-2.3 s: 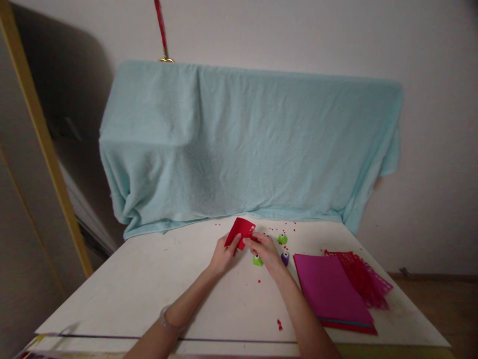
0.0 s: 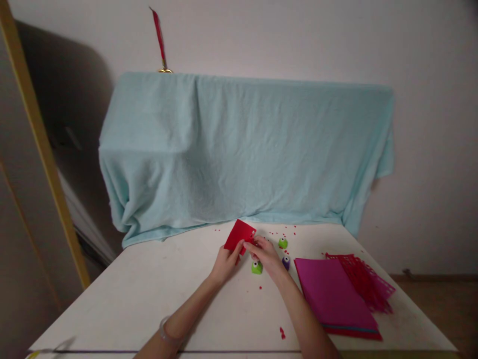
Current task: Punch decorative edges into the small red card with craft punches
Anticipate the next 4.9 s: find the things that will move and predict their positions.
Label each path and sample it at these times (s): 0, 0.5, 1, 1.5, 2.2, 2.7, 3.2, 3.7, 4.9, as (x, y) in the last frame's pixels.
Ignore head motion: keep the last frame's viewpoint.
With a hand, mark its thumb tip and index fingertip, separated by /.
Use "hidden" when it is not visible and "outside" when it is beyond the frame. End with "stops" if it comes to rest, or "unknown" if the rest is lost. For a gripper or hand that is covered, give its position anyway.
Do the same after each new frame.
red craft punch with an eye: (252, 243) (250, 241) (252, 242) (253, 243) (250, 243) (250, 243) (248, 245) (251, 242) (260, 250)
left hand: (242, 243)/(241, 257) (240, 242)/(239, 255) (243, 244)/(244, 254) (242, 243)/(242, 252) (239, 241)/(239, 252) (241, 242)/(242, 252) (240, 241)/(240, 248) (240, 241)/(239, 251) (243, 239)/(240, 247)

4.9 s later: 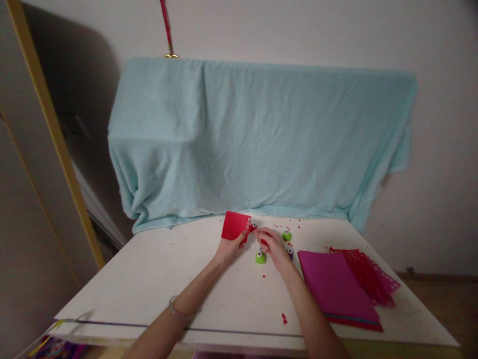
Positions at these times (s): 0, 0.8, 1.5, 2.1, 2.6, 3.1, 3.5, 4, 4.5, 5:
red craft punch with an eye: (264, 241) (266, 237) (266, 236) (265, 237) (269, 235) (265, 231) (267, 227) (266, 228) (259, 233) (257, 234)
right hand: (258, 234)/(256, 232) (253, 235)/(253, 234) (253, 235)/(253, 234) (253, 236)/(253, 235) (256, 232)/(256, 233) (268, 224)/(264, 221) (268, 223)/(265, 224) (269, 222)/(266, 228) (261, 225)/(262, 238) (258, 227)/(259, 239)

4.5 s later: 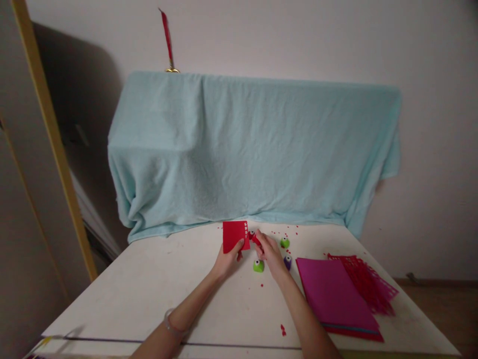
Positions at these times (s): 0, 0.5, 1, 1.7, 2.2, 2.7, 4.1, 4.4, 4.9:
right hand: (259, 232)/(259, 245) (256, 234)/(256, 246) (251, 237)/(251, 247) (248, 241)/(248, 243) (247, 242)/(246, 243) (246, 243)/(245, 243) (248, 242)/(246, 243) stops

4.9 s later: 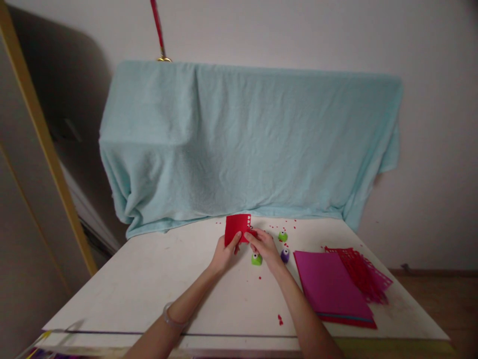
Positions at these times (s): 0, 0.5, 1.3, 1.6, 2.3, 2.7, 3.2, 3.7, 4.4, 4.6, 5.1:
red craft punch with an eye: (252, 234) (252, 235) (258, 229) (261, 227) (262, 229) (261, 226) (259, 228) (251, 231) (247, 232) stops
right hand: (248, 234)/(247, 235) (248, 234)/(247, 235) (261, 224)/(260, 232) (266, 223)/(261, 232) (270, 222)/(259, 235) (267, 224)/(262, 229) (264, 226)/(260, 229) (252, 230)/(252, 230) (249, 233)/(248, 231) stops

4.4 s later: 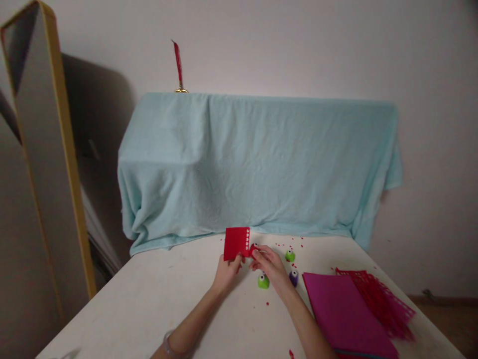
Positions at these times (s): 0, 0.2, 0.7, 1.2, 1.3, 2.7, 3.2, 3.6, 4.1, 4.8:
small red card: (237, 243) (237, 243) (237, 243) (239, 245) (239, 244) (244, 249) (245, 250) (246, 251) (246, 246) (249, 243)
right hand: (256, 252)/(254, 249) (257, 251)/(255, 249) (256, 252)/(256, 249) (252, 257)/(254, 252) (251, 259)/(254, 253) (249, 264)/(252, 256) (249, 263)/(251, 255) (250, 259)/(250, 256) (251, 258)/(251, 255) (253, 256)/(253, 253)

